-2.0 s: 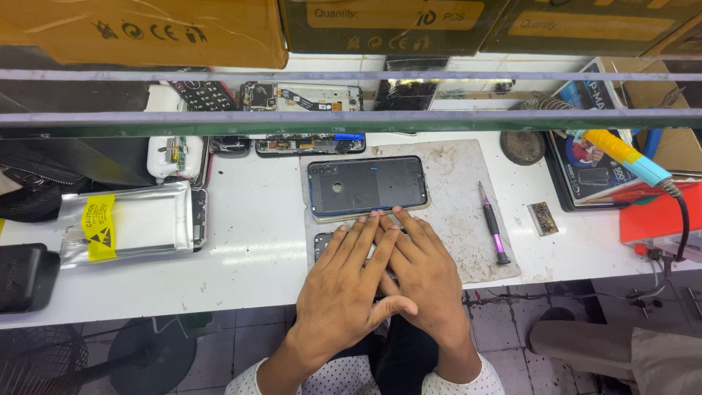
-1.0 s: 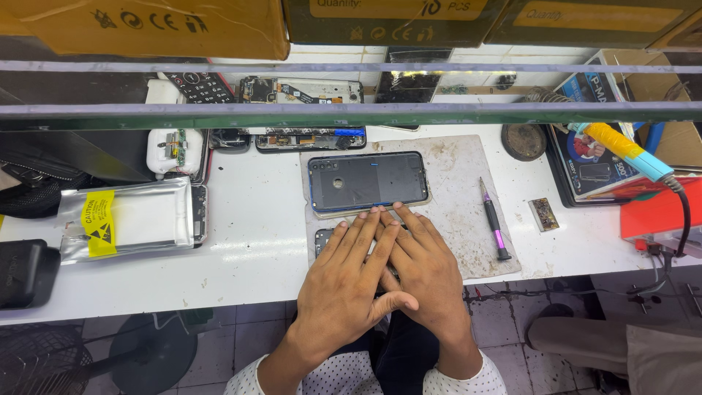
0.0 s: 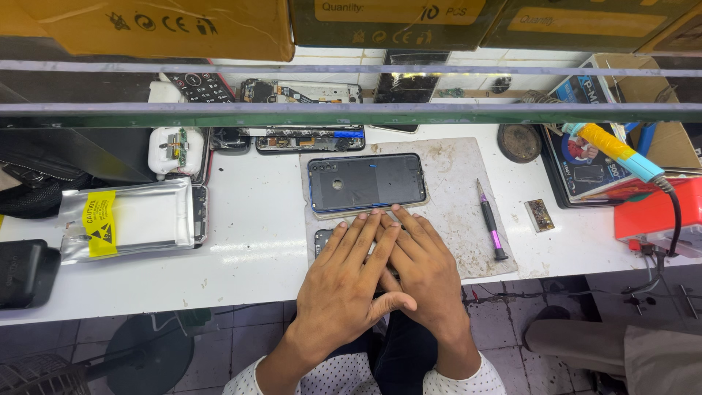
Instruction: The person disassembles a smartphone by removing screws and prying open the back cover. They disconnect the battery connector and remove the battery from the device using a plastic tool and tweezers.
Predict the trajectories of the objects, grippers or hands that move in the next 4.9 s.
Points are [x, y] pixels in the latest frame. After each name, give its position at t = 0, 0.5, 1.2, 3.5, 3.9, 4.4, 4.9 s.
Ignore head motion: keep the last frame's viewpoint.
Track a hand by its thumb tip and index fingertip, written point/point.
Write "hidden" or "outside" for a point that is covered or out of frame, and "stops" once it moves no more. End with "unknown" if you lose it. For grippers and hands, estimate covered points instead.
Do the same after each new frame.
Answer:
black and purple precision screwdriver: [490, 222] [490, 220] [388, 215] [355, 210] [358, 213] [364, 209] [381, 207]
opened smartphone with exposed white battery: [373, 247] [373, 247] [360, 255] [363, 253] [363, 253] [363, 253] [356, 260]
left hand: [415, 310]/[389, 226] [340, 271]/[321, 236] [348, 277]/[322, 234] unknown
right hand: [371, 266]/[379, 235] [498, 243]/[511, 245] [397, 208]/[410, 182] [355, 210]/[352, 190] [356, 221]/[354, 192] [366, 220]/[365, 189] [377, 209]/[390, 177]

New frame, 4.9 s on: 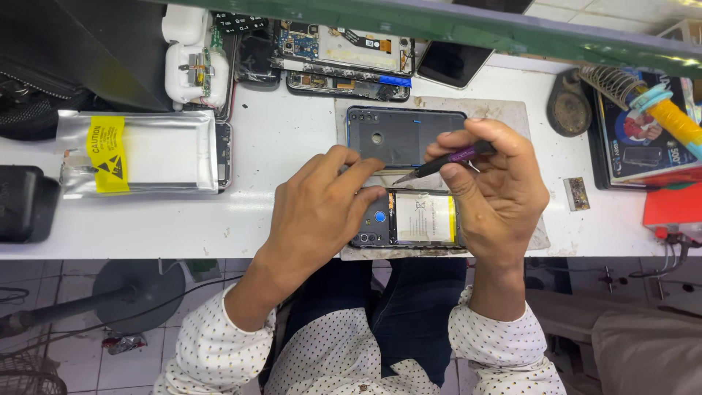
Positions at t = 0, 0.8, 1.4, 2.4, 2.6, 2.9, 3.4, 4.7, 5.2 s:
black and purple precision screwdriver: [444, 162] [435, 217] [408, 231] [404, 233] [403, 239] hidden hidden [420, 221] [395, 235]
opened smartphone with exposed white battery: [406, 218] [410, 216] [408, 214] [403, 214] [406, 215] [409, 212] [396, 207] [406, 211] [407, 212]
left hand: [380, 190]/[380, 168] [375, 220]/[382, 204] [373, 218]/[377, 203] [369, 213]/[374, 200] [365, 220]/[370, 206] [356, 220]/[362, 202] [345, 217]/[345, 204] [374, 221]/[374, 211] [374, 222]/[373, 211]
right hand: [439, 164]/[465, 128] [433, 220]/[456, 176] [419, 239]/[417, 222] [414, 238]/[413, 226] [405, 245]/[411, 228] [417, 255]/[419, 239] [431, 268]/[433, 245] [422, 222]/[441, 193] [397, 231]/[406, 211]

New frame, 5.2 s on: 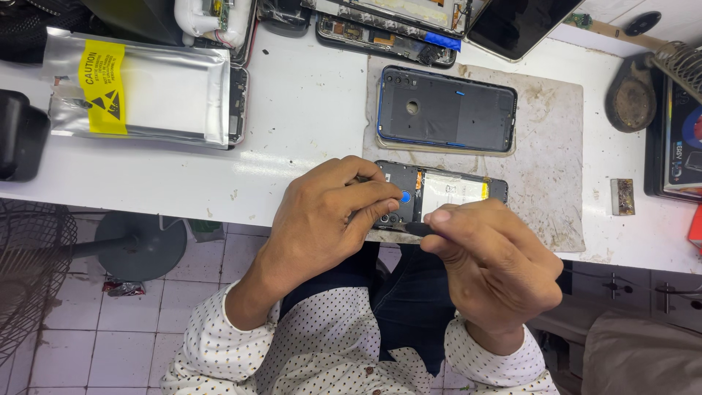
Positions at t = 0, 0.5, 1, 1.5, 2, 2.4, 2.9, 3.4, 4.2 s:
black and purple precision screwdriver: [423, 229] [413, 228] [412, 229] [412, 229] [422, 235] [453, 211] [439, 208] [393, 229] [393, 230]
left hand: [395, 207]/[395, 194] [390, 199]/[394, 190] [390, 199]/[393, 186] [391, 201]/[393, 188] [390, 205]/[395, 191] [387, 214]/[390, 205] [383, 190]/[382, 187] stops
right hand: [426, 224]/[442, 203] [414, 235]/[416, 215] [428, 228]/[425, 214] [421, 232]/[432, 208] [427, 240]/[442, 213] [456, 212]/[492, 187] [442, 207]/[478, 172] [412, 233]/[414, 213] [394, 237]/[405, 204]

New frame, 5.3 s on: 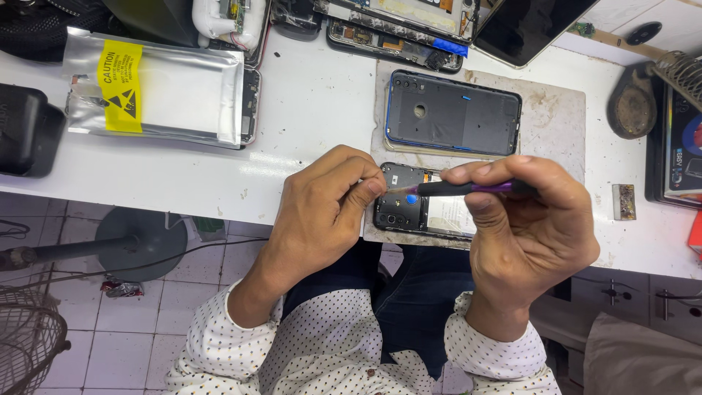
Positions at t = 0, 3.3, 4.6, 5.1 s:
black and purple precision screwdriver: [461, 189] hidden [451, 156] [413, 166]
right hand: [473, 188]/[512, 164] [430, 217]/[450, 176] [435, 160]/[476, 112] [410, 159]/[411, 120]

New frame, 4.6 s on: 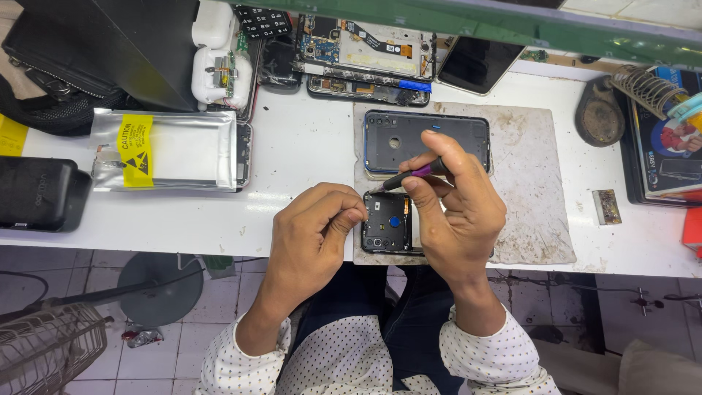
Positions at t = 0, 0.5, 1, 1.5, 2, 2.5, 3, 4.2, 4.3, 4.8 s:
black and purple precision screwdriver: [412, 174] [378, 185] [392, 183] [390, 179] [390, 168] [498, 155] [509, 139] [470, 203] [463, 217] [462, 226]
left hand: [363, 208]/[361, 210] [360, 205]/[359, 205] [360, 206]/[359, 208] [360, 207]/[358, 209] [361, 206]/[358, 205] [395, 157]/[396, 158] [430, 155]/[435, 146] [385, 270]/[387, 188] [388, 276]/[396, 191] [395, 267]/[402, 190]
right hand: [402, 179]/[425, 136] [376, 180]/[369, 148] [374, 184]/[372, 152] [370, 186]/[374, 148] [377, 183]/[382, 141] [498, 157]/[531, 126] [508, 141]/[542, 109] [477, 198]/[504, 173] [468, 212]/[494, 188] [474, 223]/[497, 207]

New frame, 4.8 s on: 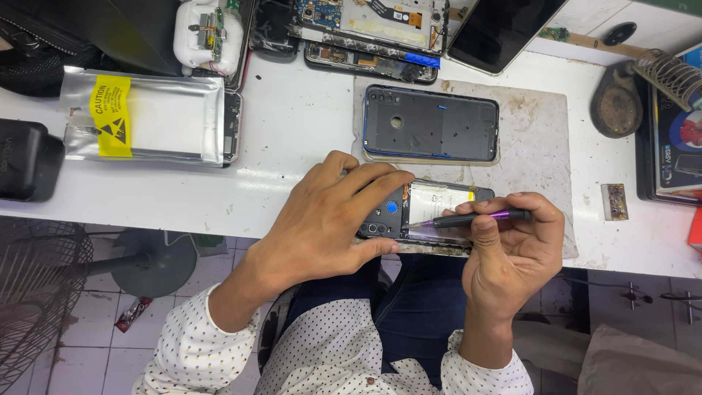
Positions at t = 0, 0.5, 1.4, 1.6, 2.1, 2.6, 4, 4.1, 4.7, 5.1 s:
black and purple precision screwdriver: [469, 218] [471, 217] [480, 228] [466, 238] [441, 246] hidden [443, 231] [438, 218] [513, 210] [476, 226]
left hand: [395, 259]/[407, 177] [394, 248]/[399, 185] [397, 241]/[390, 194] [397, 242]/[389, 195] [394, 245]/[385, 186] [400, 242]/[382, 183] [388, 248]/[377, 183] [388, 248]/[375, 185] [343, 250]/[346, 158] [413, 266]/[419, 171]
right hand: [483, 216]/[509, 200] [485, 213]/[511, 197] [496, 224]/[544, 209] [471, 242]/[517, 212] [445, 253]/[495, 226] [415, 242]/[417, 222] [403, 230]/[407, 186] [400, 219]/[409, 173] [472, 195]/[486, 177] [447, 212]/[459, 199]

